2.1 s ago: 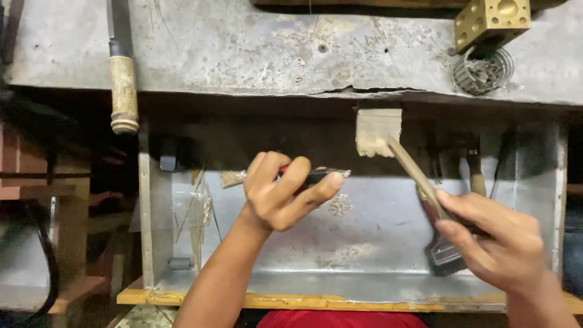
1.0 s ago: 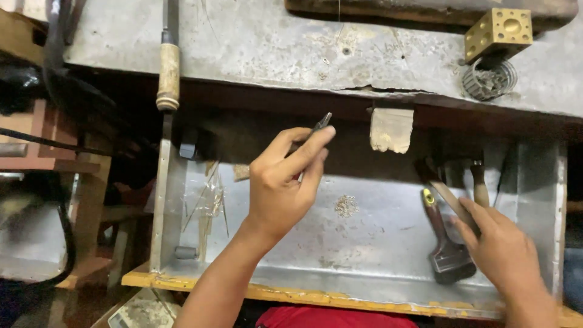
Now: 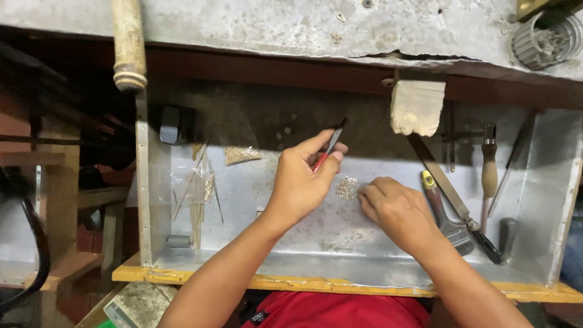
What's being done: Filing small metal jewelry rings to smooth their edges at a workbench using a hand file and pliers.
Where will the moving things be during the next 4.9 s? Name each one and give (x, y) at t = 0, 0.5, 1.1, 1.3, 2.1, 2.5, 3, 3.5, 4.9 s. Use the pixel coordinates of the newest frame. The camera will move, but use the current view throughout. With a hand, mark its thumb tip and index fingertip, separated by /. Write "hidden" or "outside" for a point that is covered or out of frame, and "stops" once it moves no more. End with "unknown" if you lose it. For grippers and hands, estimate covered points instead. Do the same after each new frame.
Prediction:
flat hand file with black handle: (453, 197) (453, 197) (453, 197) (453, 197) (449, 187) (462, 211) (446, 200) (444, 179) (492, 170)
red-handled pliers: (326, 150) (380, 181) (372, 191) (378, 192) (379, 159) (371, 148) (370, 141) stops
small metal jewelry ring: hidden (410, 164) (404, 166) (407, 171) (417, 149) (410, 139) (410, 141) hidden (411, 139)
left hand: (338, 156)/(331, 130) (369, 183)/(403, 163) (363, 193)/(398, 168) (367, 195)/(402, 171) (372, 164)/(412, 152) (381, 145)/(411, 140) (377, 138)/(412, 143) (369, 138)/(411, 145) (368, 133)/(411, 142)
right hand: (358, 195)/(364, 195) (416, 162)/(407, 158) (403, 176)/(406, 155) (407, 177)/(401, 166) (458, 214)/(459, 193) (454, 245)/(481, 211) (445, 243)/(450, 216) (448, 211)/(445, 198) (484, 219)/(502, 181)

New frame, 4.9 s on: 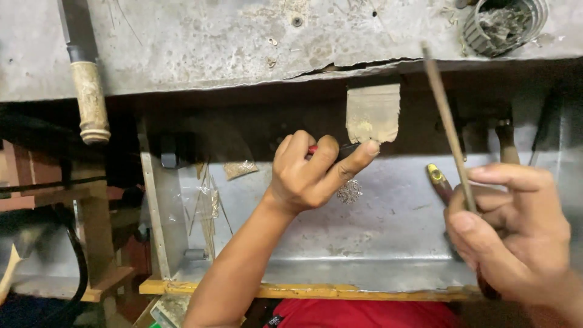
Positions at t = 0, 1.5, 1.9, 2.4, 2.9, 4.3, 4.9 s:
flat hand file with black handle: (460, 169) (437, 183) (403, 161) (464, 148) (461, 154) (420, 188) (432, 207)
red-handled pliers: (333, 151) (335, 149) (333, 151) (369, 195) (370, 199) (334, 147) (334, 147)
small metal jewelry ring: (376, 142) hidden hidden (405, 179) (405, 181) hidden (378, 145)
left hand: (336, 139)/(371, 147) (351, 140)/(374, 145) (343, 142)/(377, 139) (382, 205)/(394, 175) (381, 200)/(394, 178) (347, 142)/(374, 147) (349, 139)/(371, 148)
right hand: (464, 221)/(478, 179) (466, 220)/(449, 178) (428, 193)/(415, 156) (411, 186)/(413, 172) (409, 182)/(407, 174) (441, 218)/(437, 184) (457, 240)/(444, 201)

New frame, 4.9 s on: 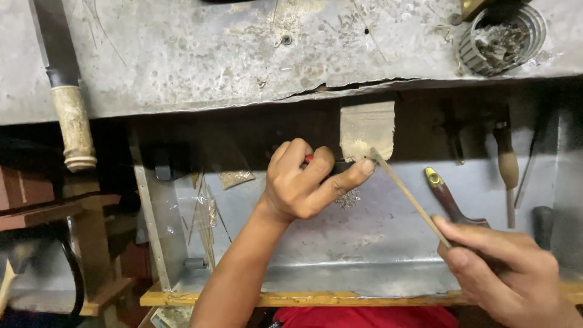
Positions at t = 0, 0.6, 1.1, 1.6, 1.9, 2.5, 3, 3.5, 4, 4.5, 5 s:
flat hand file with black handle: (430, 221) (442, 220) (426, 184) (367, 158) (499, 163) (484, 157) (424, 181) (415, 197) (431, 225) (515, 157) (503, 151)
red-handled pliers: (330, 164) (328, 163) (332, 164) (332, 168) (349, 194) (367, 217) (337, 182) (332, 176) (332, 177) (329, 188) (365, 218)
small metal jewelry ring: (374, 161) (375, 161) (377, 160) (383, 165) (386, 168) (411, 196) (378, 161) (379, 163) (379, 164) (379, 166) (410, 198)
left hand: (345, 154)/(368, 167) (350, 153)/(369, 165) (356, 153)/(371, 164) (347, 157)/(368, 161) (364, 187)/(376, 168) (382, 223)/(401, 194) (336, 178)/(369, 165) (344, 169)/(377, 163) (338, 164)/(378, 160) (322, 181)/(371, 168) (377, 222)/(395, 196)
right hand: (455, 256)/(442, 215) (470, 256)/(453, 217) (452, 223)/(436, 185) (399, 191)/(385, 159) (429, 188)/(433, 177) (416, 198)/(413, 186) (444, 218)/(439, 164) (434, 228)/(431, 195) (455, 264)/(439, 232) (424, 193)/(432, 153) (416, 197)/(417, 191)

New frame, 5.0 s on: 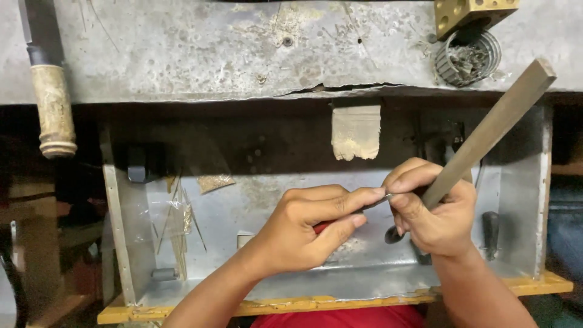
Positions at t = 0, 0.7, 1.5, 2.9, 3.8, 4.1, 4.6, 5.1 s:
flat hand file with black handle: (468, 153) (409, 202) (416, 182) (382, 170) (458, 157) stops
red-handled pliers: (350, 214) (323, 179) (318, 169) (315, 171) (346, 210) (347, 211) stops
small metal jewelry ring: (390, 195) (363, 159) (363, 158) hidden (388, 195) (389, 196) (393, 196) (385, 188)
left hand: (360, 218)/(378, 193) (325, 171)/(360, 162) (344, 164)/(363, 159) (339, 169)/(357, 157) (359, 214)/(372, 190) (361, 216)/(376, 192) (365, 217)/(380, 192) (355, 206)/(376, 187)
right hand: (395, 195)/(395, 190) (426, 235)/(415, 204) (434, 215)/(426, 181) (396, 200)/(402, 165) (392, 201)/(389, 192) (390, 200)/(387, 189) (394, 198)/(392, 191) (396, 195)/(388, 176)

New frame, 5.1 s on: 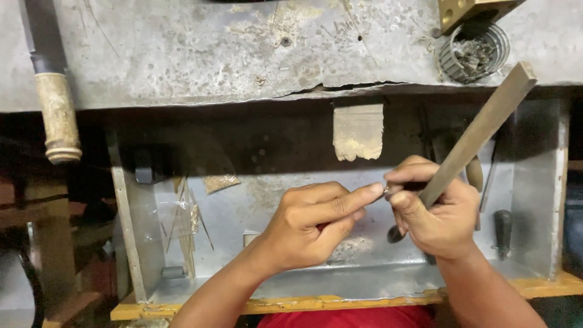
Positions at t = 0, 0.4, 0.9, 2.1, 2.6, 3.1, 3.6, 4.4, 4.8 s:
flat hand file with black handle: (459, 155) (406, 211) (383, 187) (400, 223) (409, 178) (370, 172) (403, 221) (394, 202) (413, 190)
red-handled pliers: (350, 211) (325, 175) (321, 170) (321, 171) (321, 168) (321, 166) stops
small metal jewelry ring: (386, 190) (362, 162) hidden (360, 161) stops
left hand: (356, 209)/(376, 190) (336, 174)/(357, 164) (334, 167)/(358, 164) (336, 159)/(354, 164) (335, 157)/(356, 163) (326, 159)/(358, 160) (338, 158)/(355, 164) (330, 156)/(357, 164) (332, 156)/(356, 165)
right hand: (398, 198)/(390, 178) (426, 243)/(409, 208) (403, 218)/(390, 185) (424, 262)/(409, 223) (428, 219)/(419, 180) (393, 205)/(385, 173) (423, 253)/(413, 218) (410, 233)/(402, 201) (438, 225)/(422, 186)

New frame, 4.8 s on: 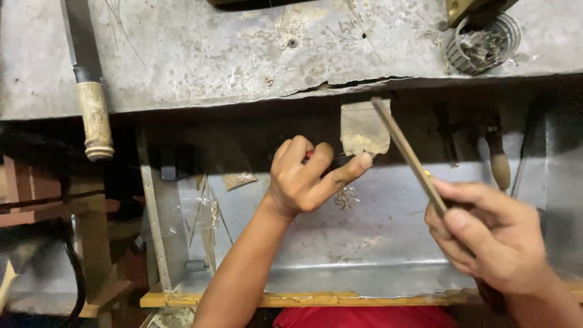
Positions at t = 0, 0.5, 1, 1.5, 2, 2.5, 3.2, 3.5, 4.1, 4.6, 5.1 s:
flat hand file with black handle: (426, 185) (372, 161) (410, 195) (421, 215) (412, 155) (398, 183) (456, 152) (459, 149) (415, 211) (381, 167) (412, 217)
red-handled pliers: (330, 159) (330, 160) (330, 160) (330, 161) (332, 163) (331, 163) (358, 202) (358, 205) (330, 172) (326, 164) (327, 166)
small metal jewelry ring: (371, 155) (372, 155) (373, 155) (374, 155) (373, 155) (382, 167) (395, 183) (397, 186) (371, 155) stops
left hand: (344, 153)/(366, 160) (342, 151)/(362, 154) (339, 153)/(369, 157) (344, 151)/(367, 160) (346, 156)/(367, 156) (332, 154)/(371, 154) (370, 209)/(385, 181) (372, 211)/(388, 184) (331, 161)/(365, 160) (346, 162)/(365, 154) (344, 159)/(370, 157)
right hand: (453, 221)/(436, 181) (399, 197)/(385, 164) (429, 227)/(418, 191) (442, 250)/(432, 216) (427, 203)/(425, 160) (412, 212)/(408, 183) (406, 187)/(400, 177) (406, 186)/(405, 178) (437, 242)/(421, 209) (401, 200)/(392, 169) (434, 252)/(423, 215)

